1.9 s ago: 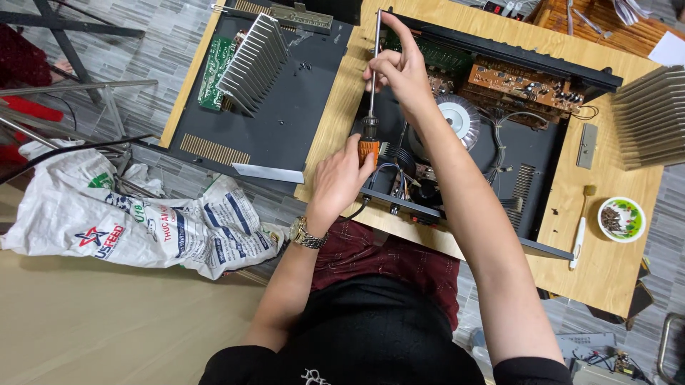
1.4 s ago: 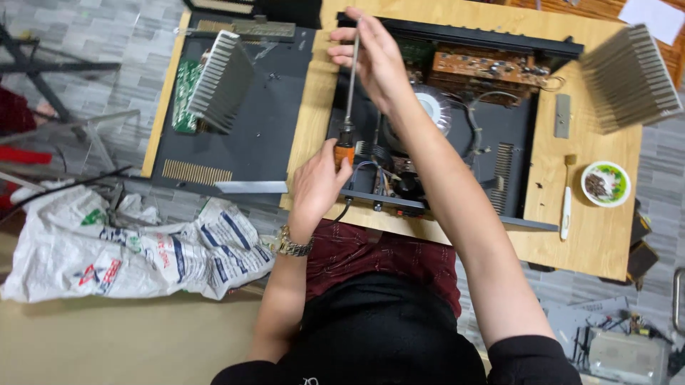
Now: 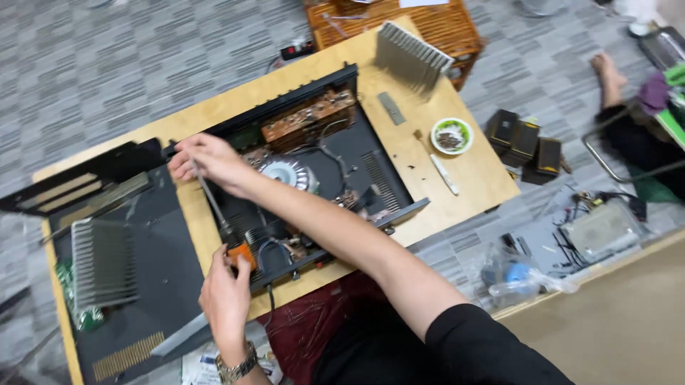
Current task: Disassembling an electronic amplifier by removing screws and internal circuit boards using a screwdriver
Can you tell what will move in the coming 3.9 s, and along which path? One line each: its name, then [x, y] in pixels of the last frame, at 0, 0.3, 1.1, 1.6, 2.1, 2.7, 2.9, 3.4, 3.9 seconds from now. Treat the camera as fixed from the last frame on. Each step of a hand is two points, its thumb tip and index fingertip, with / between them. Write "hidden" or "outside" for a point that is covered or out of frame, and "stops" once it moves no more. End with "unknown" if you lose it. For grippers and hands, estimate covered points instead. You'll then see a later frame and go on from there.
orange-handled screwdriver: [222, 222] [218, 218] [219, 223] [207, 220] [207, 222] [215, 220] stops
left hand: [239, 258]/[224, 246] [235, 258]/[228, 257] [238, 248]/[227, 265] [233, 251]/[225, 265] [232, 252]/[224, 266] [236, 250]/[229, 266] stops
right hand: [181, 147]/[175, 149] [186, 139]/[185, 146] [192, 138]/[195, 141] [182, 162]/[187, 174] [171, 193]/[167, 194] [322, 127]/[329, 127] [373, 100]/[378, 103] [401, 108]/[408, 106] [371, 81]/[371, 87]

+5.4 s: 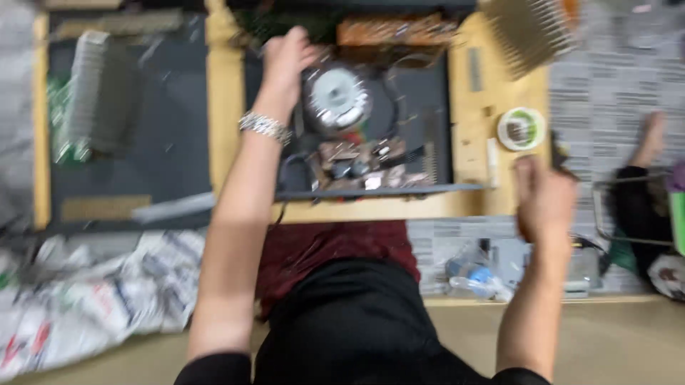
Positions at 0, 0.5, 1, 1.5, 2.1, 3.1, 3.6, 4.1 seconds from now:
orange-handled screwdriver: hidden [483, 150] [485, 136] [478, 135] [478, 141] stops
circuit board with dark display panel: [284, 27] [287, 33] [288, 27] [290, 36] [285, 36] [282, 53] [293, 71] [297, 81]
left hand: [302, 34]/[304, 40] [300, 19]/[301, 36] [302, 14]/[284, 30] [299, 32]/[293, 32] [291, 25]/[281, 38] [293, 45]/[282, 53] [238, 63]/[241, 43] [255, 62]/[259, 54]
right hand: [521, 166]/[521, 169] [479, 152]/[484, 155] [478, 132]/[491, 143] [471, 129]/[485, 134] [484, 105]/[505, 111] [296, 76]/[302, 43] [314, 97]/[313, 55] [311, 106]/[313, 63]

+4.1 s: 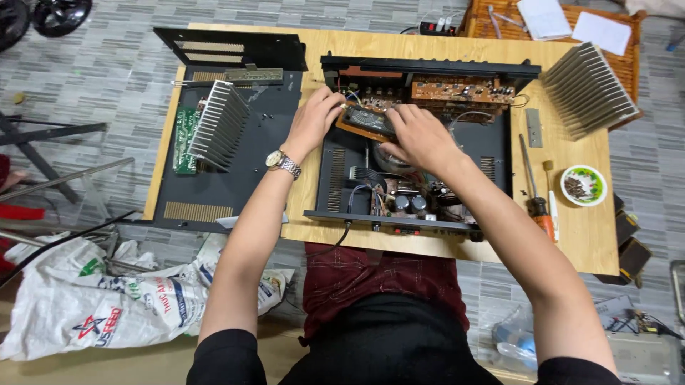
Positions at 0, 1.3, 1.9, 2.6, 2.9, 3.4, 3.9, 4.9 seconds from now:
left hand: [341, 108]/[346, 102] [341, 110]/[342, 105] [338, 110]/[341, 105] [340, 110]/[344, 106] [331, 104]/[332, 102] [332, 102]/[331, 91] [340, 124]/[343, 115] [340, 124]/[342, 113]
right hand: [382, 145]/[388, 112] [360, 137]/[366, 108] [361, 136]/[367, 108] [364, 137]/[368, 107] [369, 135]/[379, 108] [366, 138]/[371, 102] [381, 146]/[381, 106] [477, 315]/[468, 323]

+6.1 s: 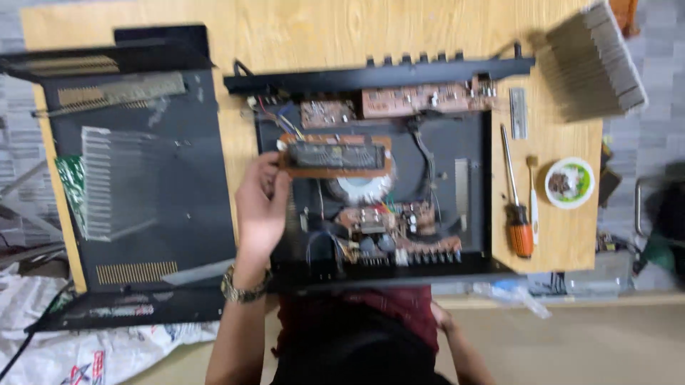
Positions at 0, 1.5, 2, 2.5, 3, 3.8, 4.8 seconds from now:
white-handled toothbrush: [534, 200] [539, 198] [544, 201] [550, 199] [561, 201] [426, 160] [417, 152]
left hand: [283, 179]/[279, 160] [289, 171]/[286, 158] [289, 175]/[288, 162] [288, 175]/[288, 161] [291, 174]/[289, 159] [286, 155]/[296, 148] [284, 137]/[303, 148]
right hand: [412, 258]/[413, 264] [541, 238]/[553, 237] [549, 242]/[556, 241] [562, 243]/[561, 242] [581, 250]/[576, 244] [459, 221]/[466, 221] [438, 206]/[446, 212]

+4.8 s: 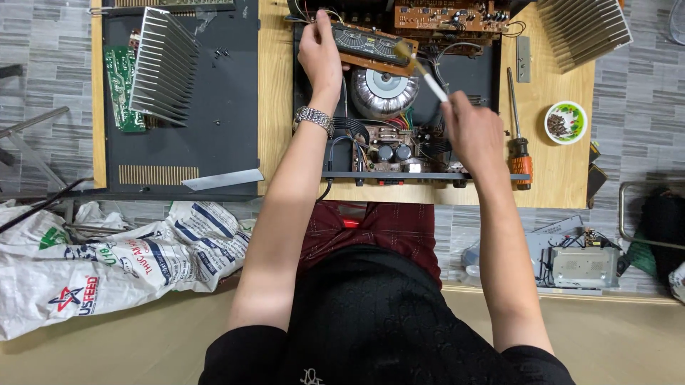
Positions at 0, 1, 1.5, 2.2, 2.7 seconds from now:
white-handled toothbrush: [427, 77] [442, 58] [418, 67] [415, 66] [421, 78]
left hand: [320, 16]/[332, 40] [335, 18]/[332, 38] [335, 18]/[331, 38] [331, 19]/[328, 37] [340, 30]/[319, 32]
right hand: [445, 104]/[451, 114] [452, 97]/[457, 100] [437, 95]/[443, 106] [433, 98]/[439, 103] [441, 109]/[449, 111]

